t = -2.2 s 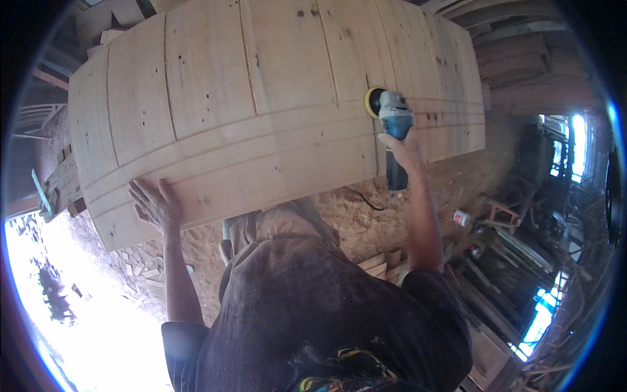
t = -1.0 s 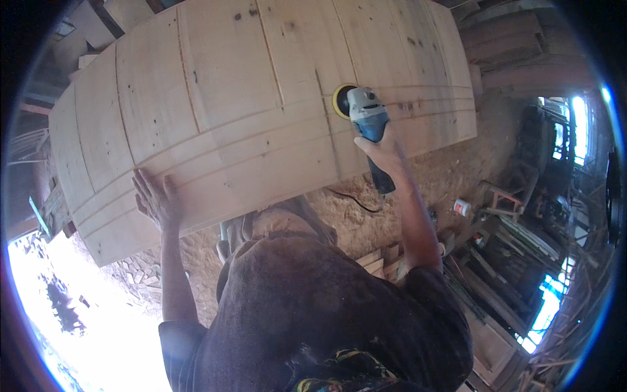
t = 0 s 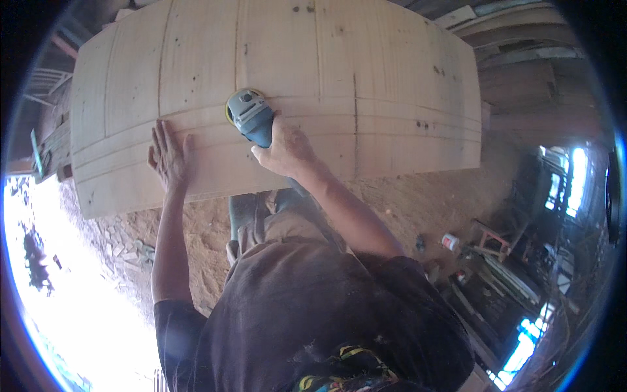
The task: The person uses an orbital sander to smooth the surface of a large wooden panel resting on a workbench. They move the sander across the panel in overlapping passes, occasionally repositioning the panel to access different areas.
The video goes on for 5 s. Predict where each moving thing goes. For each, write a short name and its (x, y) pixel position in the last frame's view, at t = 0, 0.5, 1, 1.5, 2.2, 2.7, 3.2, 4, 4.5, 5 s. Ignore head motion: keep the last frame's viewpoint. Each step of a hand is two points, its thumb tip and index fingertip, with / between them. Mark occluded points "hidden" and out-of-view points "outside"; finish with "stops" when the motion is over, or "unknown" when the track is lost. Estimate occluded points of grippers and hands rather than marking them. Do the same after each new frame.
blue and silver corded sander with yellow pad: (258, 124) (375, 129) (436, 136) (336, 112) (373, 111) (426, 126) (457, 139) (418, 131) (450, 152) (265, 140)
right hand: (263, 148)/(277, 123) (364, 147)/(381, 129) (424, 146)/(429, 144) (329, 132)/(340, 116) (367, 129)/(381, 112) (418, 140)/(426, 131) (443, 139)/(443, 142) (411, 144)/(419, 134) (440, 152)/(438, 154) (264, 165)/(272, 141)

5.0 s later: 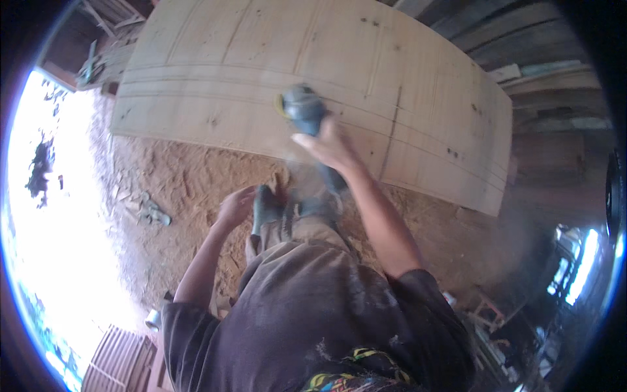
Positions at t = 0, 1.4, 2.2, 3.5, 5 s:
blue and silver corded sander with yellow pad: (310, 118) (470, 197) (256, 156) (425, 210) (407, 201)
left hand: (255, 197)/(253, 190) (250, 222)/(252, 223) (204, 221)/(209, 222) (229, 200)/(232, 198) (226, 202)/(230, 202)
right hand: (301, 138)/(315, 123) (459, 194)/(457, 197) (253, 178)/(273, 162) (405, 208)/(412, 208) (388, 210)/(401, 207)

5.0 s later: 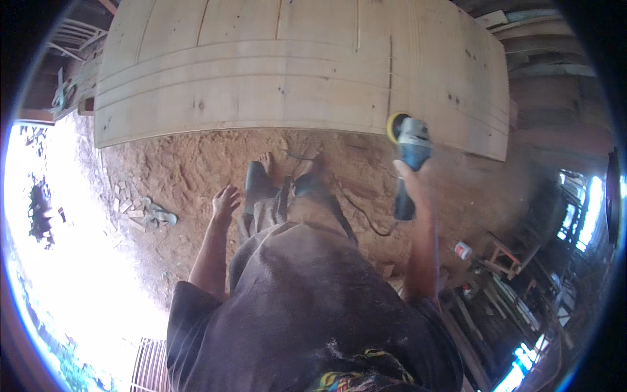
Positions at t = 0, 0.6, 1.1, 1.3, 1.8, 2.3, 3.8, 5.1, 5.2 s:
blue and silver corded sander with yellow pad: (414, 152) (300, 120) (299, 126) (331, 130) (404, 146) (389, 130) (427, 145) (325, 122) (334, 124)
left hand: (229, 186)/(232, 185) (214, 197)/(217, 195) (213, 204)/(217, 202) (207, 185)/(212, 182) (174, 122)/(182, 123) (164, 122)/(173, 125) (158, 119)/(134, 128) unknown
right hand: (397, 164)/(409, 159) (289, 145)/(300, 134) (292, 147)/(311, 127) (320, 149)/(340, 131) (390, 158)/(407, 150) (368, 141)/(377, 137) (406, 149)/(415, 147) (308, 139)/(331, 122) (318, 139)/(341, 123)

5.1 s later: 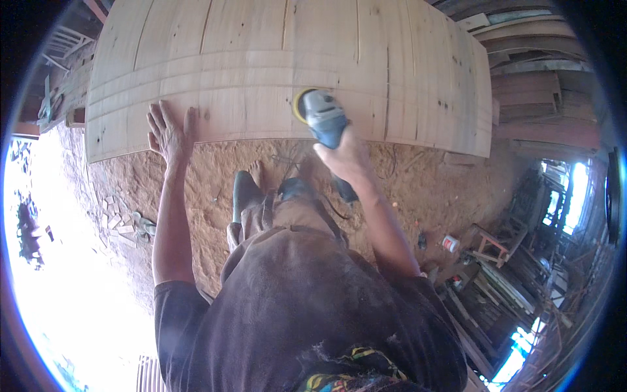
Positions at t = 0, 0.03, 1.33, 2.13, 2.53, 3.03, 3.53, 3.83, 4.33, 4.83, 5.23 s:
blue and silver corded sander with yellow pad: (329, 126) (337, 128) (427, 131) (445, 171) (432, 163) (353, 139) (327, 138) (386, 146) (452, 160) (382, 138) (445, 156)
right hand: (314, 143)/(333, 126) (324, 142)/(342, 126) (415, 141)/(423, 136) (441, 169)/(436, 168) (425, 161)/(420, 160) (342, 155)/(349, 140) (321, 157)/(338, 140) (376, 160)/(391, 150) (439, 163)/(442, 160) (381, 156)/(389, 144) (439, 165)/(446, 157)

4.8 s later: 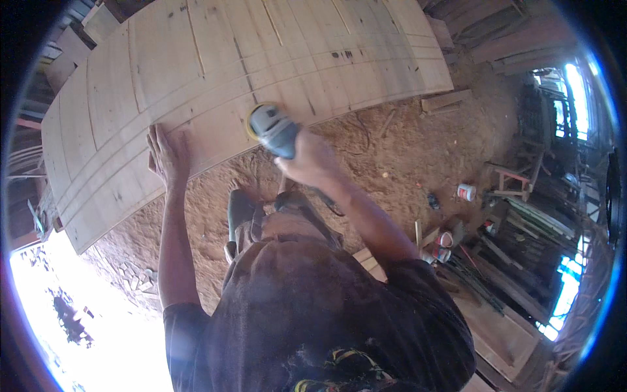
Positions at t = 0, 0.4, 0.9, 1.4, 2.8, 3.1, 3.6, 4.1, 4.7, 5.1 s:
blue and silver corded sander with yellow pad: (279, 137) (384, 116) (443, 108) (282, 119) (353, 95) (410, 86) (245, 98) (382, 78) (233, 78) (331, 53)
right hand: (283, 159)/(294, 138) (377, 131)/(389, 116) (429, 111)/(432, 108) (289, 138)/(296, 116) (347, 112)/(357, 98) (395, 98)/(403, 95) (260, 117)/(268, 97) (372, 94)/(381, 85) (249, 93)/(254, 75) (326, 71)/(333, 59)

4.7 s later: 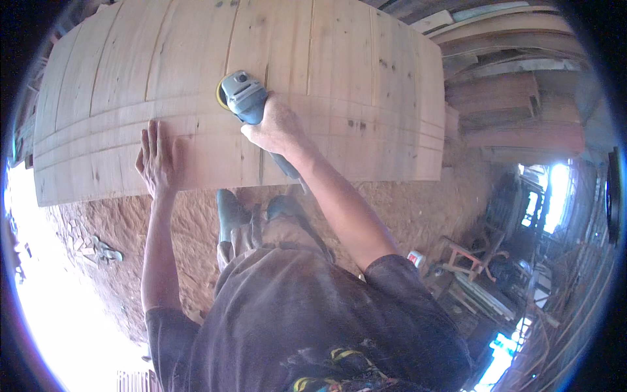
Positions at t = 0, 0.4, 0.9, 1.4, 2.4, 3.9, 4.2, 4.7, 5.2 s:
blue and silver corded sander with yellow pad: (250, 105) (349, 118) (416, 142) (269, 106) (402, 129) (431, 146) (439, 172) (390, 179) (334, 182)
left hand: (174, 142)/(156, 123) (173, 143)/(157, 124) (174, 143)/(156, 124) (174, 144)/(158, 124) (239, 120)/(221, 100) (258, 119)/(242, 95) (277, 113)/(257, 93) (305, 215)/(302, 201) (233, 250)/(227, 248)
right hand: (259, 128)/(270, 109) (338, 134)/(348, 123) (399, 139)/(397, 144) (272, 127)/(288, 110) (392, 141)/(397, 135) (423, 154)/(427, 153) (432, 168)/(428, 169) (379, 190)/(380, 184) (331, 203)/(343, 182)

